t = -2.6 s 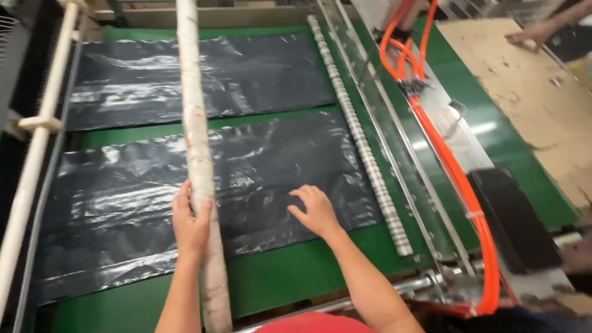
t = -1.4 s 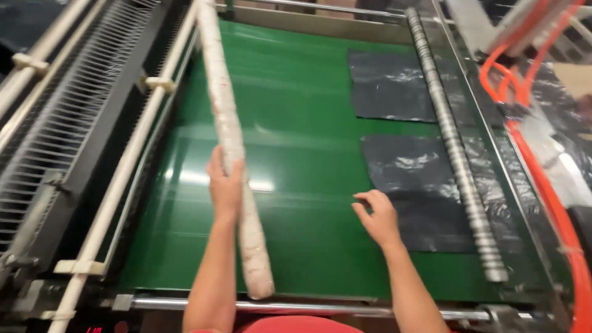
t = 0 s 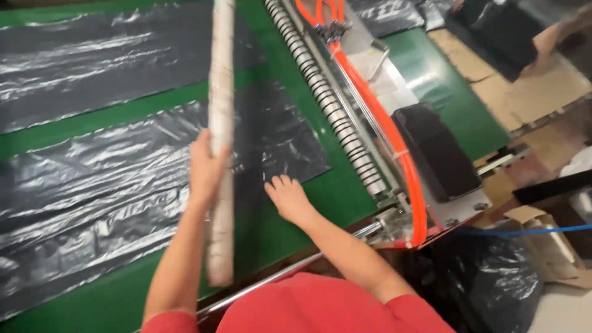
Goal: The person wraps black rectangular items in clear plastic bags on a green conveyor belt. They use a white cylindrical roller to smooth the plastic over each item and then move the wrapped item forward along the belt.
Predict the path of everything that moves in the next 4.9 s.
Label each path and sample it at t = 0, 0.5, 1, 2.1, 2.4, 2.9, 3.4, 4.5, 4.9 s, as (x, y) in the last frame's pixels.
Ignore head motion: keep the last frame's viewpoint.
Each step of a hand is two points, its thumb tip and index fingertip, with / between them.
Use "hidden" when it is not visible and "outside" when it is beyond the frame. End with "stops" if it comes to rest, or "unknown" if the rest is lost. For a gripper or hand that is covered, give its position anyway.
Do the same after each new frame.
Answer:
long white wrapped roller stick: (220, 134) (93, 215) outside (247, 140) (147, 145) outside (194, 134) outside (67, 175)
right hand: (282, 200)/(268, 186) (273, 186)/(267, 190) (262, 199)/(259, 192) (263, 179)/(263, 164) (264, 189)/(266, 170) (239, 184)/(241, 165) (242, 198)/(246, 182) (263, 174)/(277, 150) (219, 231)/(215, 212)

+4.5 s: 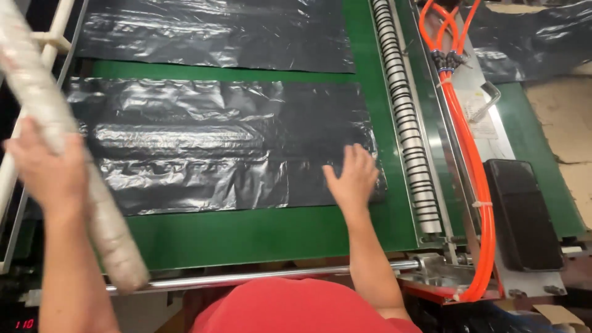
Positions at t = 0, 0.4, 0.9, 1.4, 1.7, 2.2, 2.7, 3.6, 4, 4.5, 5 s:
long white wrapped roller stick: (56, 134) (164, 106) (303, 126) (234, 113) (99, 128) (214, 93) (305, 134) (72, 99) (287, 131) (301, 135) (72, 121)
left hand: (76, 137)/(36, 121) (182, 126)/(158, 109) (312, 147)/(298, 129) (241, 136)/(220, 117) (112, 130)/(77, 112) (230, 120)/(206, 104) (303, 148)/(293, 128) (103, 130)/(69, 118) (293, 146)/(280, 125) (300, 155)/(290, 134) (96, 137)/(56, 118)
right hand: (327, 167)/(347, 149) (282, 201)/(283, 183) (317, 186)/(328, 174) (360, 168)/(375, 161) (373, 174)/(378, 167) (349, 157)/(354, 156) (333, 136)/(338, 133) (320, 183)/(322, 161) (303, 184)/(308, 170) (319, 180)/(330, 167) (311, 168)/(312, 157)

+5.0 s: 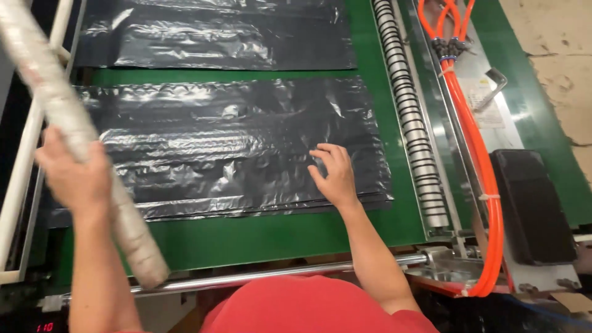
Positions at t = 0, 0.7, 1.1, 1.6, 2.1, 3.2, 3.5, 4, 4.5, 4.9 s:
long white wrapped roller stick: (72, 130) (281, 126) (278, 129) (46, 159) (166, 117) (115, 132) (24, 166) (288, 126) (278, 131) (75, 134)
left hand: (96, 144)/(56, 127) (282, 148)/(272, 128) (274, 150)/(263, 128) (59, 153)/(30, 158) (183, 137)/(158, 121) (127, 149)/(97, 129) (32, 158)/outside (290, 146)/(279, 127) (279, 146)/(267, 124) (97, 154)/(65, 137)
right hand: (312, 165)/(311, 153) (313, 180)/(317, 182) (313, 185)/(318, 170) (320, 156)/(323, 145) (338, 160)/(342, 148) (325, 168)/(341, 151) (361, 163)/(360, 155) (369, 161)/(382, 155) (319, 153)/(329, 137) (311, 155)/(322, 136)

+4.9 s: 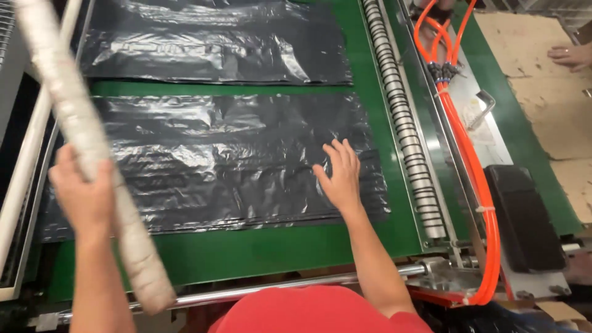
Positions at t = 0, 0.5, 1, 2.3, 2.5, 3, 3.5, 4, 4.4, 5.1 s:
long white wrapped roller stick: (86, 143) (139, 123) (317, 149) (180, 126) (197, 125) (171, 129) (150, 125) (60, 130) (118, 128) (314, 143)
left hand: (107, 163)/(76, 147) (160, 143)/(132, 131) (318, 169)/(310, 148) (188, 139)/(163, 123) (204, 141)/(182, 123) (180, 150)/(163, 137) (162, 148)/(141, 135) (82, 154)/(45, 133) (135, 143)/(105, 128) (316, 159)/(308, 136)
right hand: (316, 167)/(326, 148) (329, 179)/(329, 165) (337, 167)/(341, 163) (334, 177)/(336, 170) (327, 175)/(330, 169) (316, 173)/(317, 179) (308, 176)/(309, 182) (289, 203)/(289, 200) (289, 209)/(288, 201) (310, 209)/(310, 189)

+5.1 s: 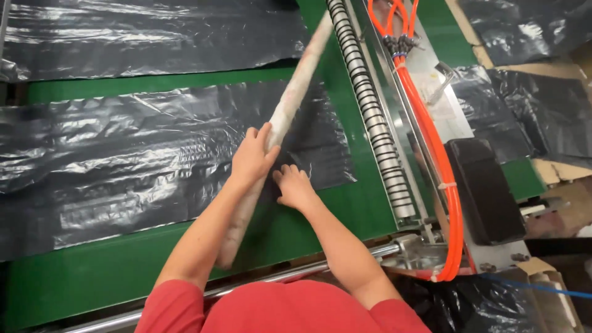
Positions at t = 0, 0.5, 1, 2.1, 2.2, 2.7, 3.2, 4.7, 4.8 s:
long white wrapped roller stick: (275, 134) (113, 148) outside (277, 133) (276, 127) (102, 134) (25, 159) outside (12, 175)
left hand: (278, 150)/(268, 126) (126, 160)/(93, 137) outside (283, 150)/(273, 131) (282, 146)/(270, 127) (120, 149)/(90, 128) (49, 160)/(3, 146) (7, 180)/outside (32, 176)/outside
right hand: (280, 202)/(279, 181) (278, 194)/(282, 195) (267, 212)/(270, 180) (295, 177)/(301, 160) (298, 182)/(307, 164) (280, 183)/(285, 161) (306, 164)/(303, 166) (285, 170)/(288, 156) (283, 176)/(286, 163)

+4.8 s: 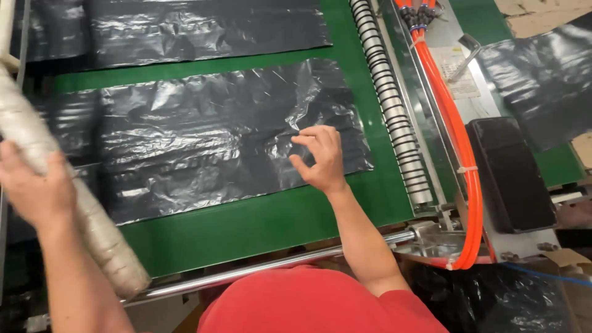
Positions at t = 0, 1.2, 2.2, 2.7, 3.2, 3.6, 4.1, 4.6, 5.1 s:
long white wrapped roller stick: (39, 153) (207, 116) (271, 121) (247, 114) (41, 167) (160, 125) (279, 118) (98, 129) (54, 148)
left hand: (57, 153)/(18, 145) (215, 128)/(193, 106) (275, 136)/(264, 115) (251, 130)/(234, 109) (48, 152)/(41, 171) (171, 138)/(145, 123) (281, 136)/(268, 117) (117, 144)/(86, 125) (76, 152)/(43, 144)
right hand: (290, 153)/(294, 140) (303, 156)/(318, 141) (278, 168)/(288, 146) (288, 166)/(298, 141) (250, 190)/(249, 160) (244, 209)/(241, 174) (310, 154)/(325, 133) (280, 155)/(290, 128) (239, 237)/(229, 199)

